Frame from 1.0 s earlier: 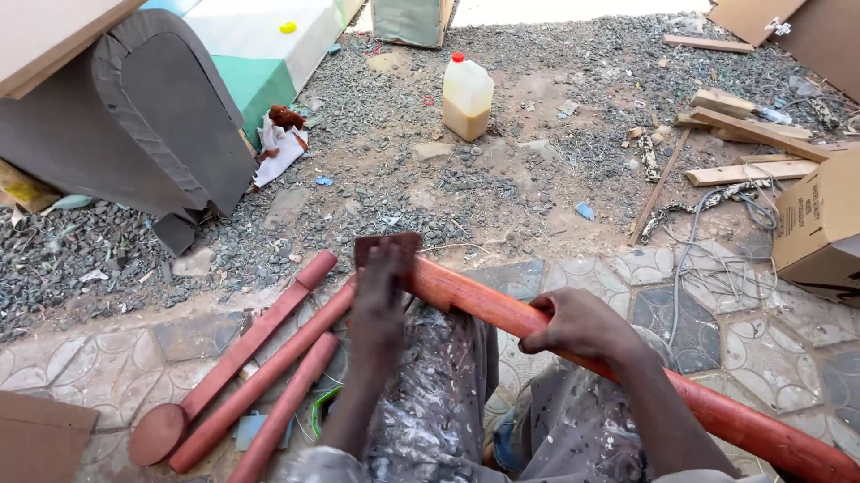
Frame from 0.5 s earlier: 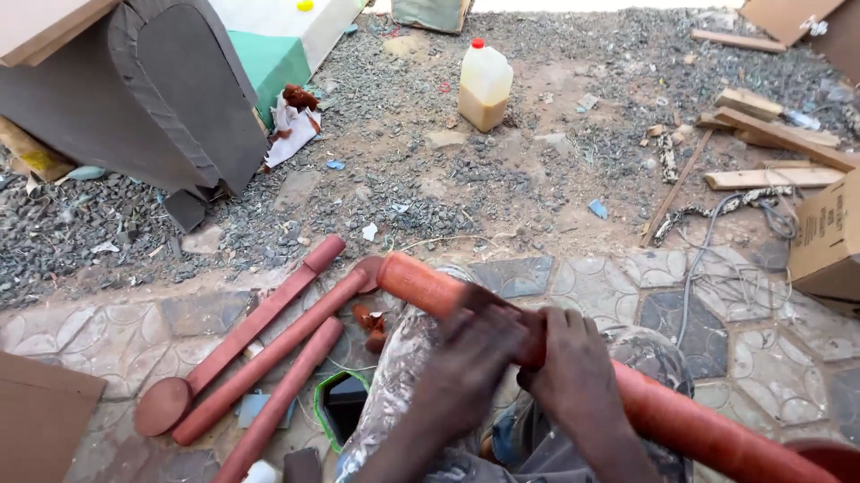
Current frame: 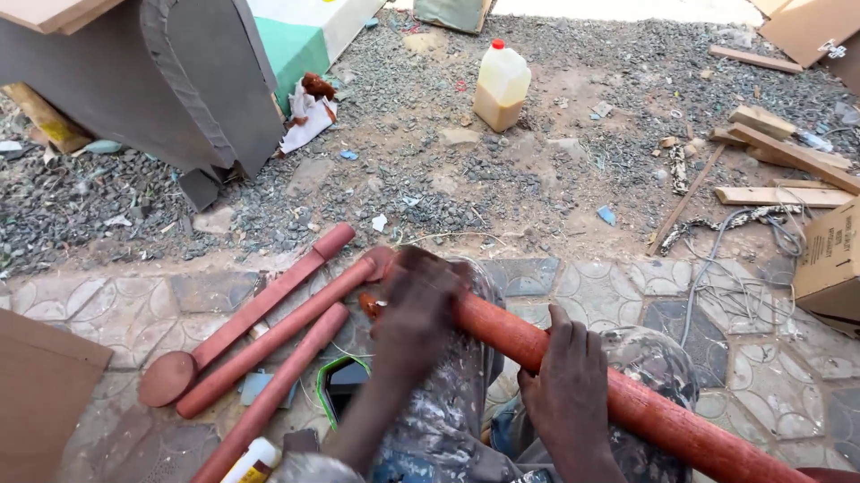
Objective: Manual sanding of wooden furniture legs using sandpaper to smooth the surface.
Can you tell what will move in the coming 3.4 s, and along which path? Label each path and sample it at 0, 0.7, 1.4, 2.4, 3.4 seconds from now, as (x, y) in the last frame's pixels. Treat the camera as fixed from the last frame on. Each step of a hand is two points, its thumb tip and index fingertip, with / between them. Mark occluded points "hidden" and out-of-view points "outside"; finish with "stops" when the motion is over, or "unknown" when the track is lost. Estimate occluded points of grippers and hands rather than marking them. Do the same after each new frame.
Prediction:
long red wooden furniture leg with round foot: (621, 400) (579, 417) (582, 415) (599, 361) (249, 338)
dark reddish-brown sandpaper piece: (430, 275) (371, 276) (405, 298) (225, 431) hidden
left hand: (441, 313)/(454, 280) (383, 289)/(398, 260) (425, 352)/(443, 319) (219, 429)/(214, 436) (254, 391)/(212, 353)
right hand: (529, 372)/(554, 308) (508, 394)/(518, 364) (497, 414)/(511, 373) (545, 376)/(565, 319) (284, 363)/(218, 317)

